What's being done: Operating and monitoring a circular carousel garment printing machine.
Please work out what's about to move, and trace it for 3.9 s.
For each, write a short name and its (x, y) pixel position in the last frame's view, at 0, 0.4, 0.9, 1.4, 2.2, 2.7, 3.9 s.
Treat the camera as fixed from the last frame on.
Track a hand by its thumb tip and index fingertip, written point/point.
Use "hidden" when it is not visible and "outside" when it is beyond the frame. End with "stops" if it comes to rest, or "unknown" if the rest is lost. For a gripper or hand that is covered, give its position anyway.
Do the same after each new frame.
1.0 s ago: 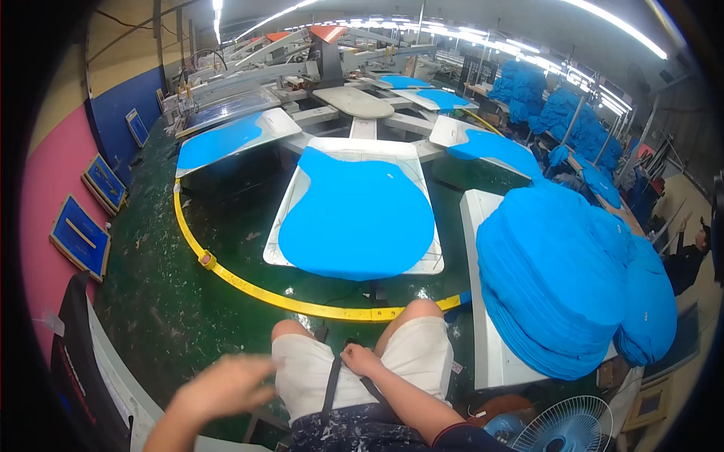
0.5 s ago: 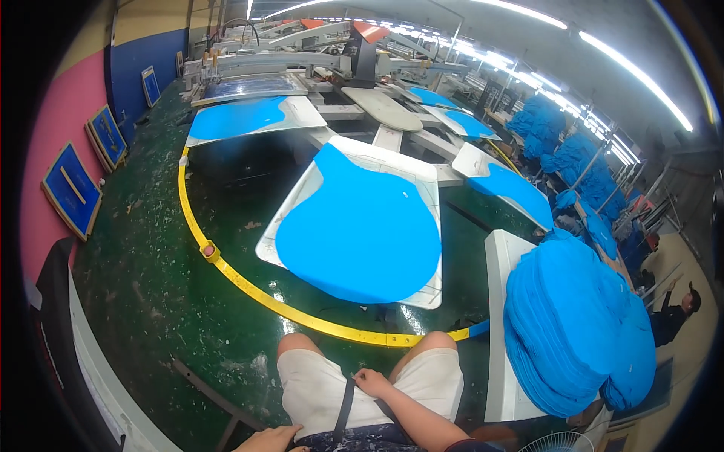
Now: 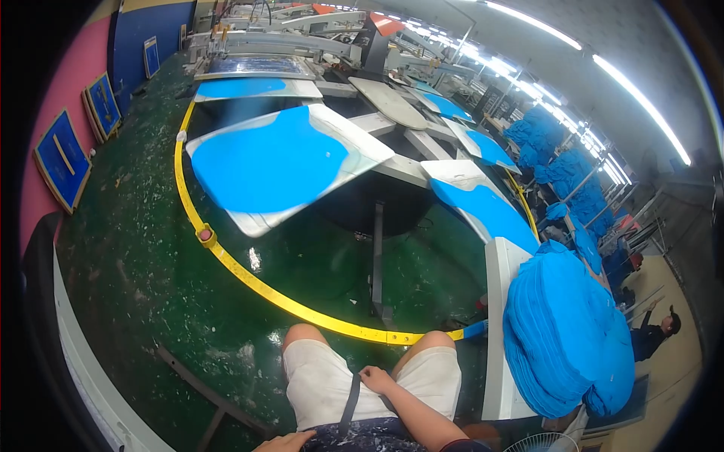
left hand: outside/(318, 430) (320, 450)/(319, 429) outside (305, 435)/(298, 424) outside/(314, 431) stops

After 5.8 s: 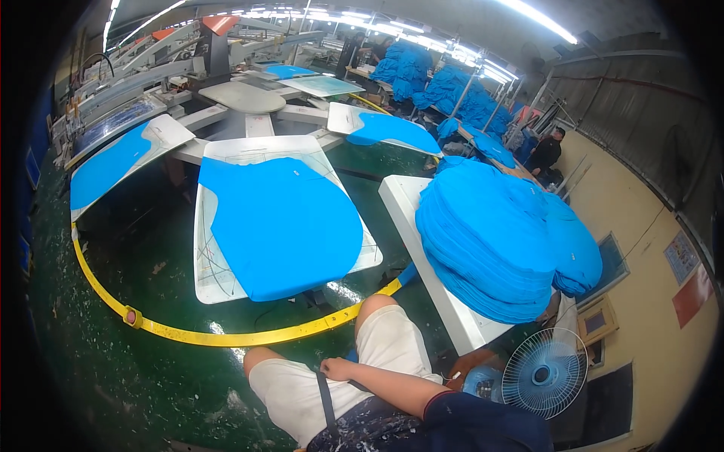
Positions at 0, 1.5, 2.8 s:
left hand: outside/(303, 449) outside/(247, 449) (96, 400)/(98, 404)
right hand: (322, 370)/(322, 369) (277, 365)/(279, 365) (57, 283)/(61, 284)

